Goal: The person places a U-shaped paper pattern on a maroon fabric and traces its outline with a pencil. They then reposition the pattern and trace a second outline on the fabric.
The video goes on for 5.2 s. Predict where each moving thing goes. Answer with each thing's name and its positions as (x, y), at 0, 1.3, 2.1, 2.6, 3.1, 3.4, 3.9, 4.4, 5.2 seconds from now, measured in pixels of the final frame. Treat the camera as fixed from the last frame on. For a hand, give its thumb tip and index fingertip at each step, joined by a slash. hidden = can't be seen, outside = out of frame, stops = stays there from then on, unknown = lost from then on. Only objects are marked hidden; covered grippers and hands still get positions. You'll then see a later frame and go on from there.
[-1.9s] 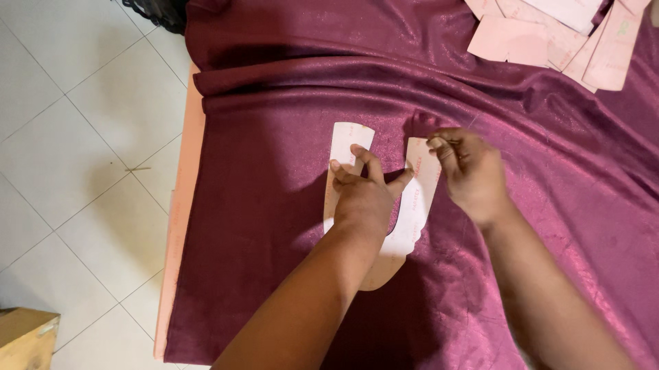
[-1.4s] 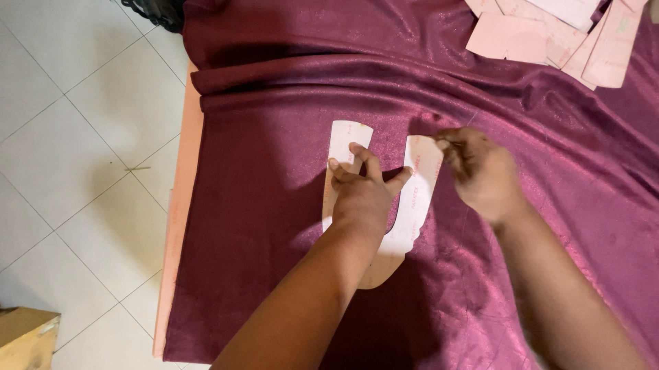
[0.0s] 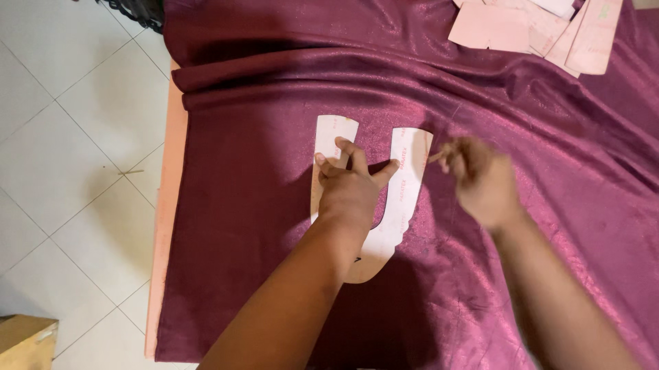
thin pencil: (435, 158) (423, 214) (418, 228) (410, 242) (409, 245) (409, 247) (409, 246) (401, 256) (393, 269)
right hand: (454, 152)/(448, 157) (432, 229)/(429, 225) (426, 238)/(426, 238) (418, 255)/(419, 250) (416, 259)/(418, 258) (415, 263)/(416, 256) (417, 255)/(417, 255) (404, 274)/(405, 266) (401, 280)/(400, 274)

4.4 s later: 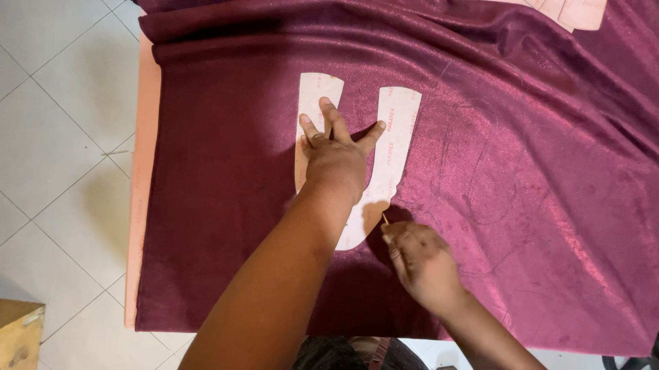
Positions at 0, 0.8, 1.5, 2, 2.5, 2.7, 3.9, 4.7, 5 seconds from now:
thin pencil: (386, 220) (378, 235) (356, 255) (338, 257) (354, 253) (336, 254) (330, 251) (346, 254) (324, 247)
left hand: (330, 184)/(382, 120) (331, 179)/(382, 119) (319, 172)/(381, 117) (329, 184)/(369, 110) (337, 189)/(365, 108) (344, 195)/(362, 110) (346, 200)/(354, 110) stops
right hand: (389, 238)/(391, 230) (387, 245)/(386, 239) (365, 271)/(366, 265) (353, 277)/(351, 265) (363, 262)/(362, 255) (346, 268)/(343, 256) (340, 265)/(337, 254) (354, 265)/(352, 256) (331, 253)/(330, 244)

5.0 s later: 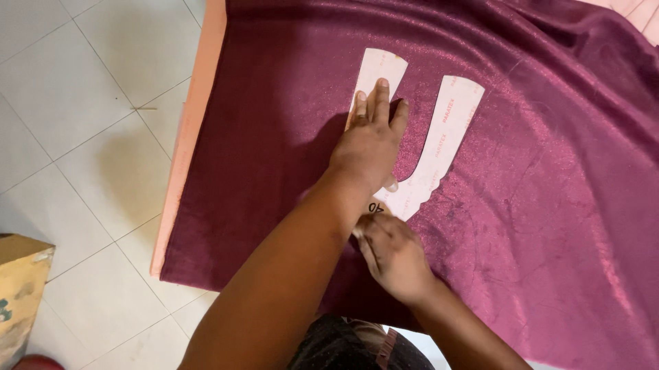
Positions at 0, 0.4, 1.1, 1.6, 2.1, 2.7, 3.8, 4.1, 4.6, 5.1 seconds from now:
thin pencil: (356, 230) (452, 204) (354, 190) (358, 217) (361, 229) (410, 239) (408, 228) (393, 240) (413, 225) (435, 195)
left hand: (386, 185)/(405, 98) (388, 172)/(394, 146) (417, 210)/(407, 184) (419, 212)/(409, 183) (417, 214)/(408, 181) (369, 205)/(379, 194) (372, 216)/(386, 199) stops
right hand: (363, 238)/(364, 228) (459, 226)/(459, 218) (365, 199)/(356, 194) (369, 217)/(361, 211) (376, 243)/(365, 232) (423, 251)/(416, 241) (407, 241)/(412, 232) (395, 249)/(398, 246) (417, 229)/(417, 226) (446, 194)/(449, 191)

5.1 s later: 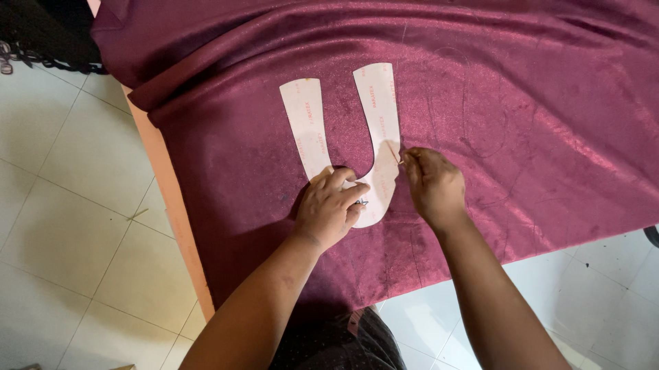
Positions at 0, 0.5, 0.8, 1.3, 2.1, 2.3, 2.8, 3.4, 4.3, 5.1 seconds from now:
U-shaped paper pattern marked 40: (385, 172) (385, 172) (387, 173) (416, 214) (532, 229) (548, 233) (559, 248) (541, 259) (506, 234) (340, 162)
thin pencil: (401, 162) (403, 127) (420, 181) (419, 226) (516, 217) (526, 214) (528, 231) (524, 238) (511, 210) (385, 192)
left hand: (363, 206)/(366, 187) (361, 207)/(365, 188) (358, 212)/(358, 185) (312, 266)/(299, 232) (236, 297)/(205, 286) (242, 305)/(207, 299) (238, 313)/(231, 318) (244, 332)/(221, 329) (265, 291)/(276, 272) (270, 211)/(256, 187)
right hand: (408, 158)/(410, 154) (417, 121)/(415, 123) (415, 184)/(403, 181) (408, 234)/(404, 233) (497, 217)/(495, 213) (505, 212)/(504, 206) (507, 225)/(506, 216) (499, 237)/(495, 237) (490, 216)/(484, 220) (365, 206)/(376, 198)

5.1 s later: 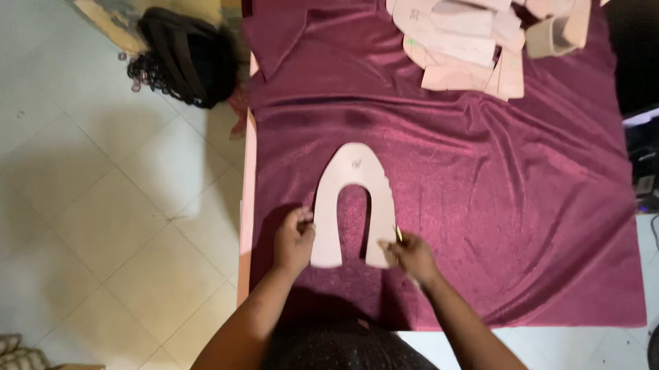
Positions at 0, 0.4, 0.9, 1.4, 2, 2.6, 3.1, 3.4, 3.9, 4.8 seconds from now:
U-shaped paper pattern marked 40: (379, 189) (376, 176) stops
thin pencil: (398, 235) (397, 213) (402, 219) (398, 221) (399, 222) (401, 223) (401, 224) (400, 225) (399, 224) (405, 224)
left hand: (314, 220)/(309, 201) (326, 249)/(313, 202) (326, 247)/(314, 206) (322, 244)/(313, 206) (315, 235)/(317, 204) (317, 239)/(316, 205) stops
right hand: (381, 240)/(390, 240) (376, 218)/(392, 216) (387, 222)/(397, 215) (389, 227)/(392, 209) (385, 238)/(387, 213) (388, 239)/(390, 213) (386, 242)/(390, 214) (386, 243)/(389, 214) (387, 240)/(390, 214) (398, 231)/(393, 211)

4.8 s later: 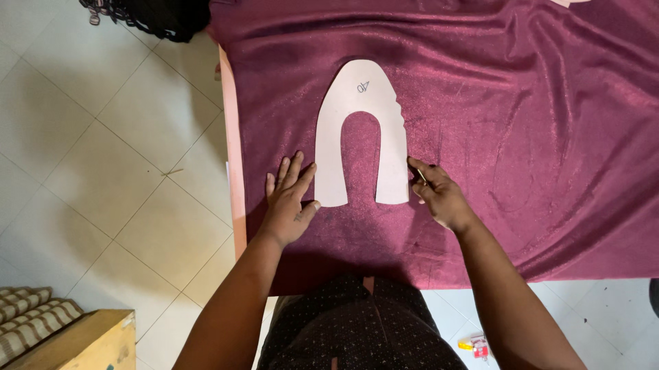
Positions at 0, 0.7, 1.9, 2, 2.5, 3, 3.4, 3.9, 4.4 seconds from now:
thin pencil: (421, 176) (415, 176) (417, 175) (417, 175) (413, 175) (436, 159) (413, 152) stops
left hand: (319, 203)/(315, 164) (319, 203)/(316, 163) (323, 201)/(315, 161) (318, 203)/(318, 169) (384, 185)/(344, 148) (390, 181)/(344, 145) (388, 182)/(343, 152) (389, 178)/(344, 151) (389, 176)/(344, 148)
right hand: (412, 185)/(407, 161) (404, 192)/(405, 163) (404, 193)/(405, 162) (403, 193)/(404, 162) (401, 193)/(401, 160) (420, 168)/(413, 149) (400, 176)/(402, 138) (397, 175)/(397, 134) (398, 175)/(398, 134)

